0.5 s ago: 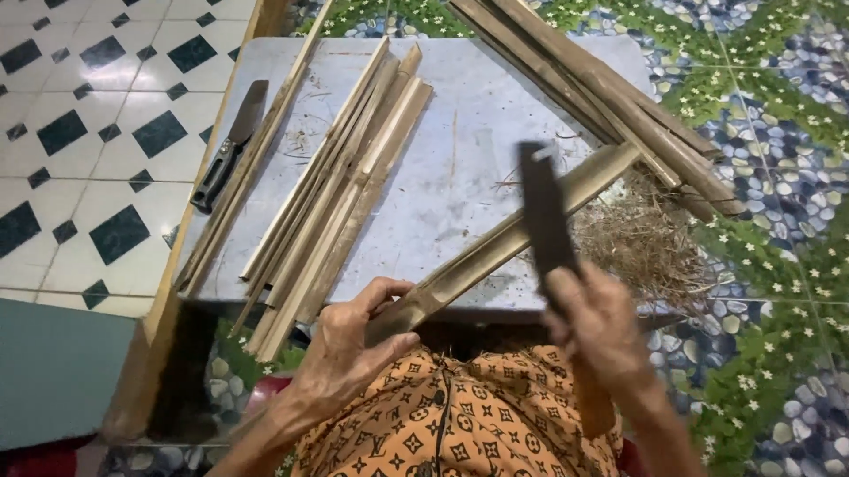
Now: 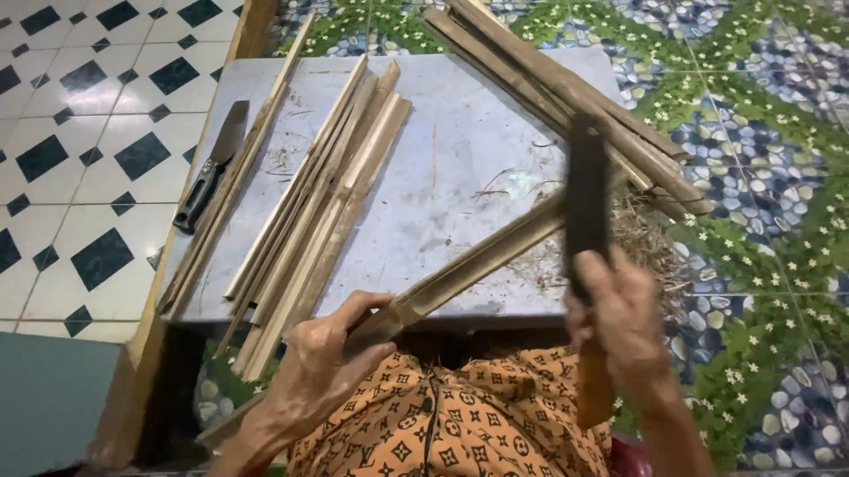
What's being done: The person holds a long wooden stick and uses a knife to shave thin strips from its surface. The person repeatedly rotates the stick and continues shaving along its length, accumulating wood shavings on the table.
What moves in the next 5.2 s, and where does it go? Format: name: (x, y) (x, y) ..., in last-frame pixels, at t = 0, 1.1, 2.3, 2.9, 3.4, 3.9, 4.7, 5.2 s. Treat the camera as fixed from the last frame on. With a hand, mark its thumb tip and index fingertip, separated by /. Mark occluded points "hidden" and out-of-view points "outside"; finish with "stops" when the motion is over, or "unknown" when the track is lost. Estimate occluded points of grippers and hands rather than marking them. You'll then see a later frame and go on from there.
long split bamboo stick: (397, 314) (384, 296) (357, 226) (435, 319) (422, 296) (398, 295) (373, 338) (383, 304)
large dark knife with wooden handle: (588, 258) (496, 296) (632, 251) (665, 165) (505, 306) (485, 317) (648, 200) (500, 320)
left hand: (393, 342)/(388, 296) (366, 312)/(373, 283) (313, 255)/(340, 226) (355, 397)/(394, 350) (375, 378)/(387, 315) (361, 365)/(375, 314) (329, 398)/(352, 358) (341, 379)/(347, 330)
right hand: (573, 264)/(561, 268) (496, 307)/(478, 310) (603, 249)/(608, 252) (642, 175)/(639, 156) (489, 318)/(478, 265) (473, 329)/(468, 280) (642, 217)/(642, 176) (496, 330)/(503, 271)

